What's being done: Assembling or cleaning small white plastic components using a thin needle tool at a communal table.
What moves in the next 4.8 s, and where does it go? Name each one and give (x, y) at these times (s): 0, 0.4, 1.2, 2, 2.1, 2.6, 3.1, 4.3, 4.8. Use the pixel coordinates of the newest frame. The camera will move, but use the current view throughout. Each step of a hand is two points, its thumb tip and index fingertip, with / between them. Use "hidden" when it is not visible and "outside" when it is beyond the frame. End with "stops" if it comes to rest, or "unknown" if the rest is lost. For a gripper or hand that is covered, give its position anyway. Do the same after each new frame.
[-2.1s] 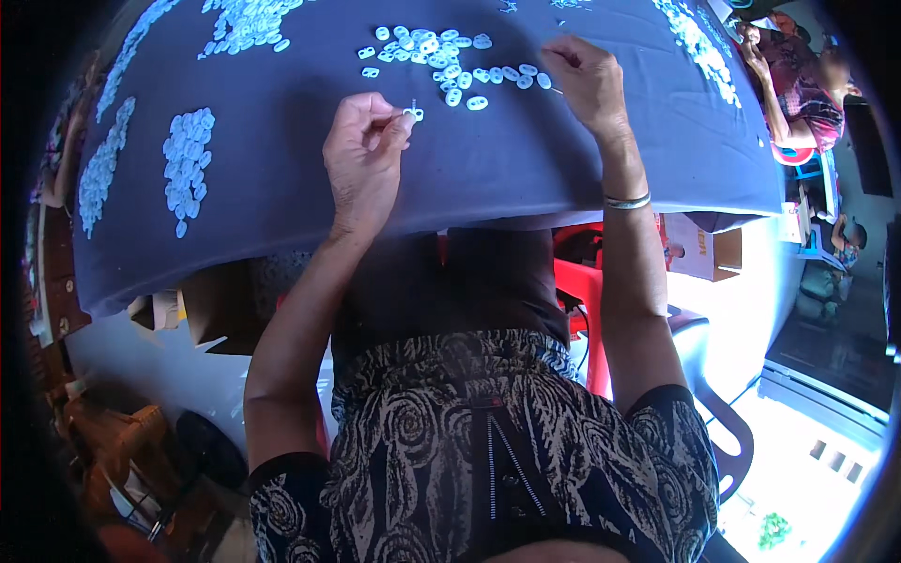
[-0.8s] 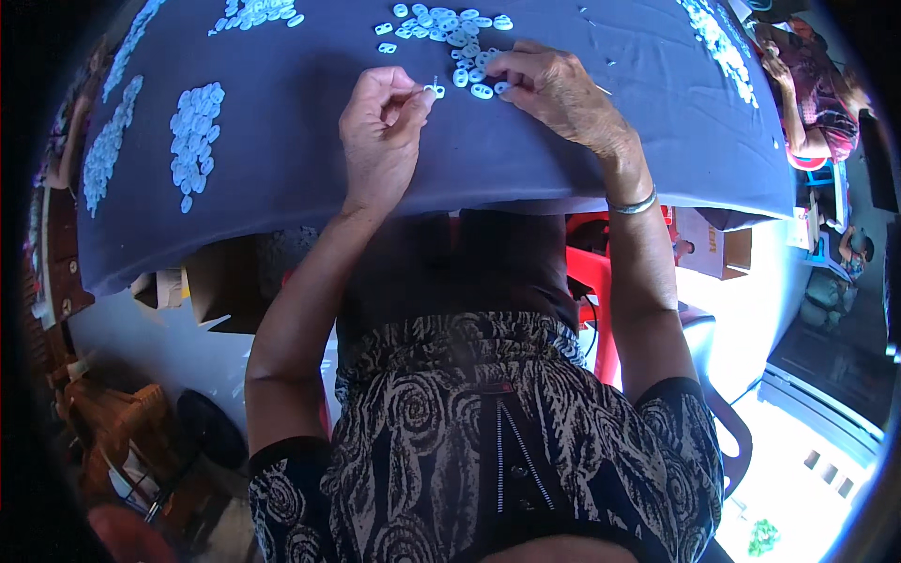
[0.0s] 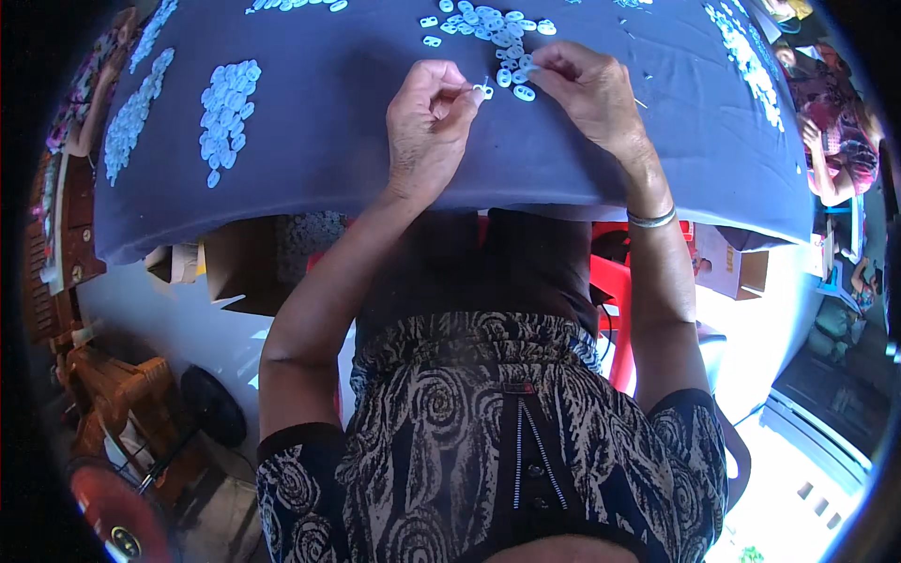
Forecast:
white oval two-hole plastic piece: (483, 91) (488, 95) (488, 96) (492, 92) (492, 94) (490, 107) (488, 106) (449, 135) (475, 101)
white oval two-hole plastic piece: (529, 62) (497, 70) (484, 83) (488, 82) (488, 84) (488, 98) (488, 98) (448, 131) (478, 96)
left hand: (481, 95)/(464, 84) (486, 98)/(472, 86) (483, 100)/(471, 87) (480, 94)/(472, 72) (484, 90)/(474, 67) (487, 100)/(479, 74) (460, 75)/(482, 58) (406, 72)/(467, 105) (421, 74)/(465, 71)
right hand: (537, 74)/(538, 63) (509, 70)/(498, 64) (499, 80)/(488, 72) (491, 103)/(492, 80) (491, 103)/(492, 79) (481, 119)/(491, 88) (465, 128)/(490, 95) (436, 159)/(444, 130) (460, 120)/(471, 99)

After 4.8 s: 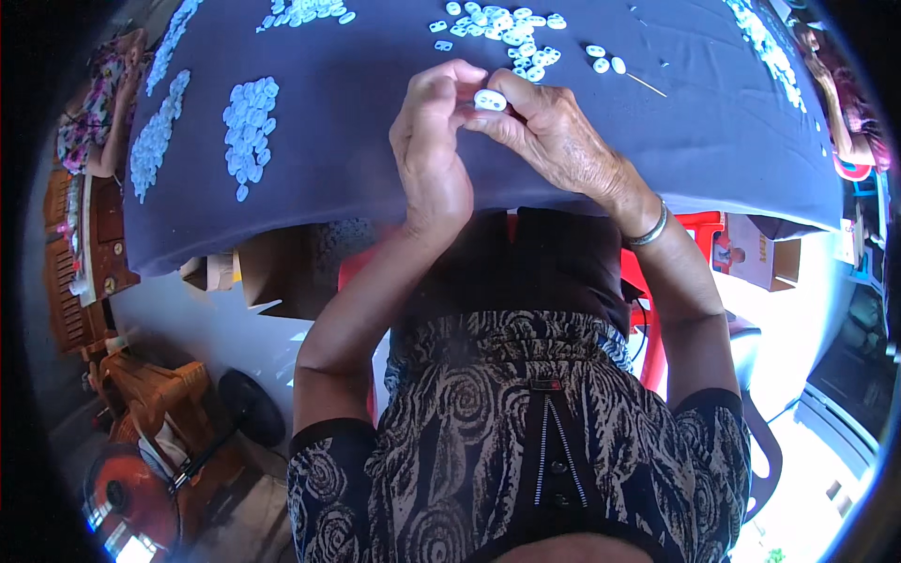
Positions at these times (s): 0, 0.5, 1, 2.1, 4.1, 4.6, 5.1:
white oval two-hole plastic piece: (490, 103) (493, 102) (493, 97) (293, 118) stops
white oval two-hole plastic piece: (490, 99) (493, 99) (493, 94) (294, 117) stops
left hand: (430, 82)/(475, 74) (461, 85)/(483, 83) (482, 88)/(482, 78) (291, 106)/(286, 103) (518, 88)/(507, 58) (470, 86)/(471, 67) (469, 77)/(467, 66)
right hand: (476, 124)/(485, 101) (482, 113)/(468, 122) (479, 110)/(477, 123) (629, 59)/(632, 51) (532, 70)/(527, 74) (605, 63)/(608, 58) (636, 19)/(633, 9)

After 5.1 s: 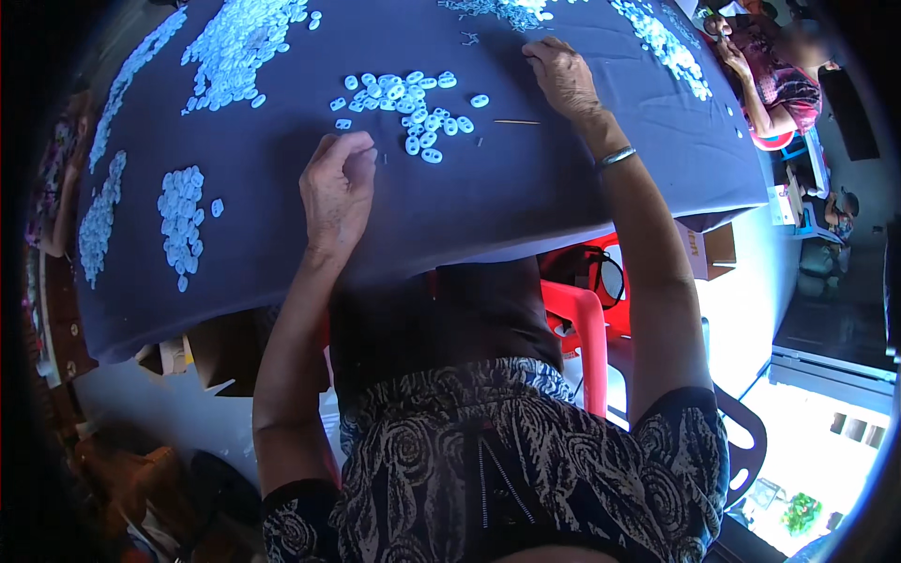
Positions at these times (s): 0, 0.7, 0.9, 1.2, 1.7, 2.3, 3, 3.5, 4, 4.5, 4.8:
white oval two-hole plastic piece: (432, 155) (432, 155) (432, 155) (432, 155) (432, 155) (432, 155) (432, 154) (431, 163) (433, 185) stops
left hand: (371, 151)/(369, 141) (370, 152)/(369, 141) (366, 149)/(365, 139) (365, 152)/(363, 138) (366, 151)/(360, 137) (365, 149)/(360, 132) (375, 173)/(370, 158) (398, 180)/(393, 161) (391, 183)/(384, 169) (396, 182)/(390, 167) (396, 180)/(389, 162)
right hand: (531, 57)/(528, 47) (566, 98)/(564, 92) (564, 90)/(564, 84) (515, 53)/(515, 46) (505, 62)/(506, 58) (598, 84)/(595, 83) (442, 159)/(442, 144) (447, 163)/(443, 148) (473, 103)/(470, 95) (451, 111)/(453, 103) (445, 111)/(446, 109)

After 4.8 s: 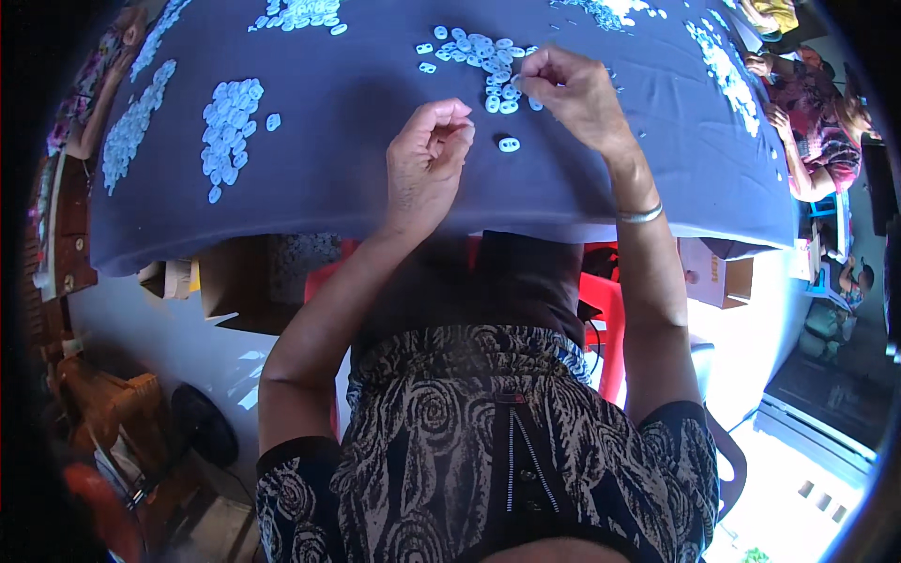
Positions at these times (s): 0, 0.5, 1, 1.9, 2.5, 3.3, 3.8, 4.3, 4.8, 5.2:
white oval two-hole plastic piece: (518, 82) (481, 134) (477, 133) (439, 121) (452, 120) (459, 124) (458, 124) (456, 119) stops
left hand: (470, 131)/(467, 113) (478, 141)/(466, 104) (471, 136)/(459, 99) (439, 121)/(423, 90) (454, 123)/(435, 93) (463, 129)/(444, 94) (460, 131)/(439, 95) (455, 121)/(428, 87) (458, 120)/(432, 88) (453, 125)/(439, 92)
right hand: (528, 80)/(529, 78) (492, 128)/(483, 122) (491, 132)/(485, 131) (473, 100)/(482, 90) (468, 91)/(465, 90) (471, 101)/(464, 100) (465, 110)/(461, 109) (465, 106)/(460, 112) (520, 82)/(503, 89) (530, 117)/(524, 113)

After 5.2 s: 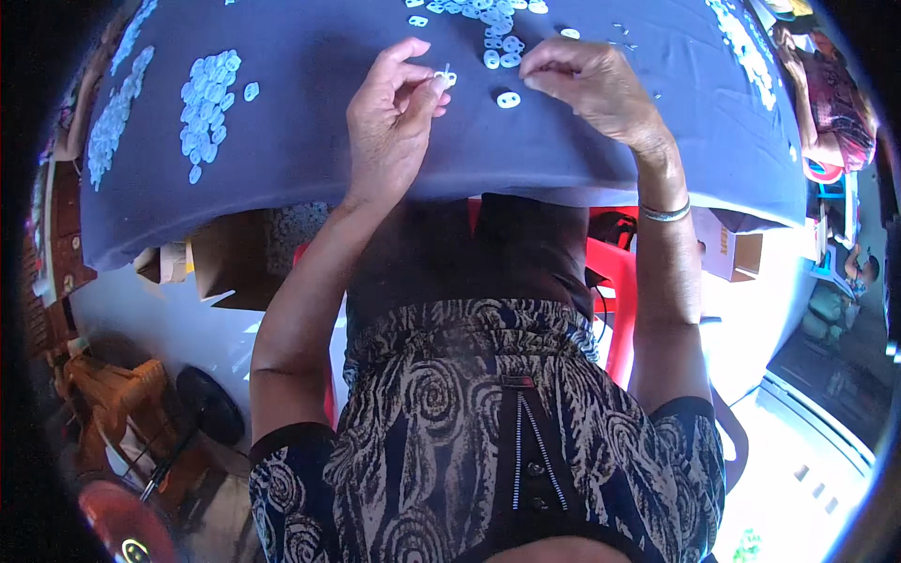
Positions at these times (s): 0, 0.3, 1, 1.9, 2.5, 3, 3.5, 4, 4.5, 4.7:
white oval two-hole plastic piece: (508, 99) (506, 101) (490, 75) (475, 91) (485, 91) (493, 96) (494, 109) (498, 115) (484, 125) (462, 138)
white oval two-hole plastic piece: (445, 79) (450, 84) (478, 100) (476, 103) (484, 103) (491, 107) (491, 119) (497, 123) (482, 135) (458, 142)
left hand: (448, 82)/(431, 47) (453, 86)/(437, 53) (478, 103)/(466, 65) (470, 107)/(463, 64) (478, 105)/(464, 68) (484, 99)/(471, 69) (486, 112)/(473, 84) (491, 116)/(487, 89) (466, 81)/(500, 67) (419, 89)/(509, 111)
right hand: (535, 74)/(528, 70) (513, 100)/(510, 84) (498, 71)/(495, 68) (486, 86)/(480, 79) (491, 112)/(486, 81) (489, 117)/(490, 82) (481, 136)/(484, 94) (481, 142)/(491, 101) (458, 157)/(482, 124) (440, 168)/(447, 132)

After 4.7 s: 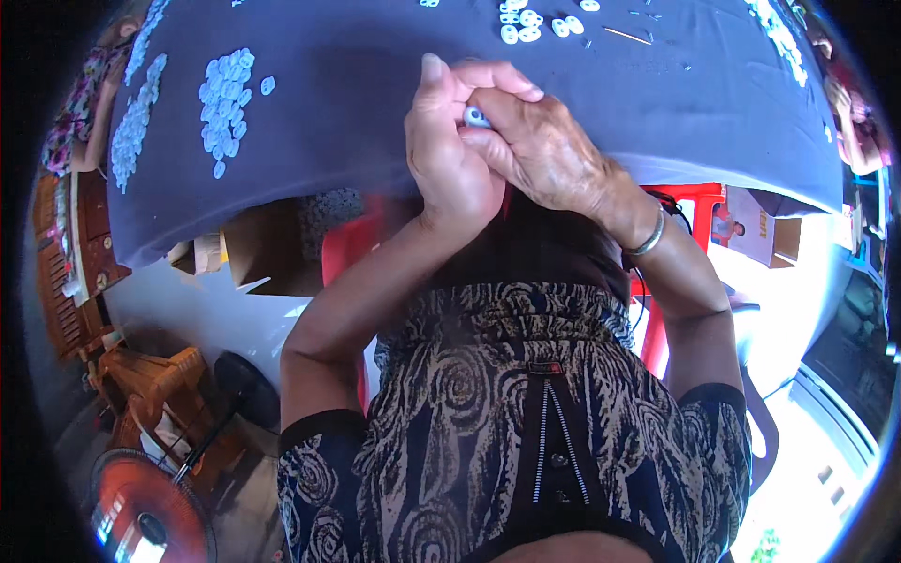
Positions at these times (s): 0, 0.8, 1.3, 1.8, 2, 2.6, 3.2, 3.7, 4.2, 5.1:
white oval two-hole plastic piece: (476, 115) (471, 99) (423, 53) hidden hidden hidden hidden hidden hidden hidden
white oval two-hole plastic piece: (477, 121) (471, 103) (423, 58) hidden hidden hidden hidden hidden hidden hidden
small white two-hole plastic piece: outside outside outside outside outside outside outside (472, 37) stops
left hand: (429, 70)/(528, 86) (429, 49)/(486, 53) (422, 44)/(414, 40) (257, 43)/(254, 36) (380, 10)/outside (506, 94)/(491, 43) (460, 58)/(475, 24) (463, 51)/(470, 35) (504, 44)/(511, 27) (468, 15)/(468, 8)
right hand: (462, 148)/(468, 111) (456, 122)/(472, 94) (495, 97)/(527, 91) (569, 27)/(591, 83) (556, 29)/(580, 85) (610, 12)/(609, 61) (630, 11)/(626, 35) (605, 24)/(611, 23) (613, 19)/(611, 24) (612, 21)/(606, 26)

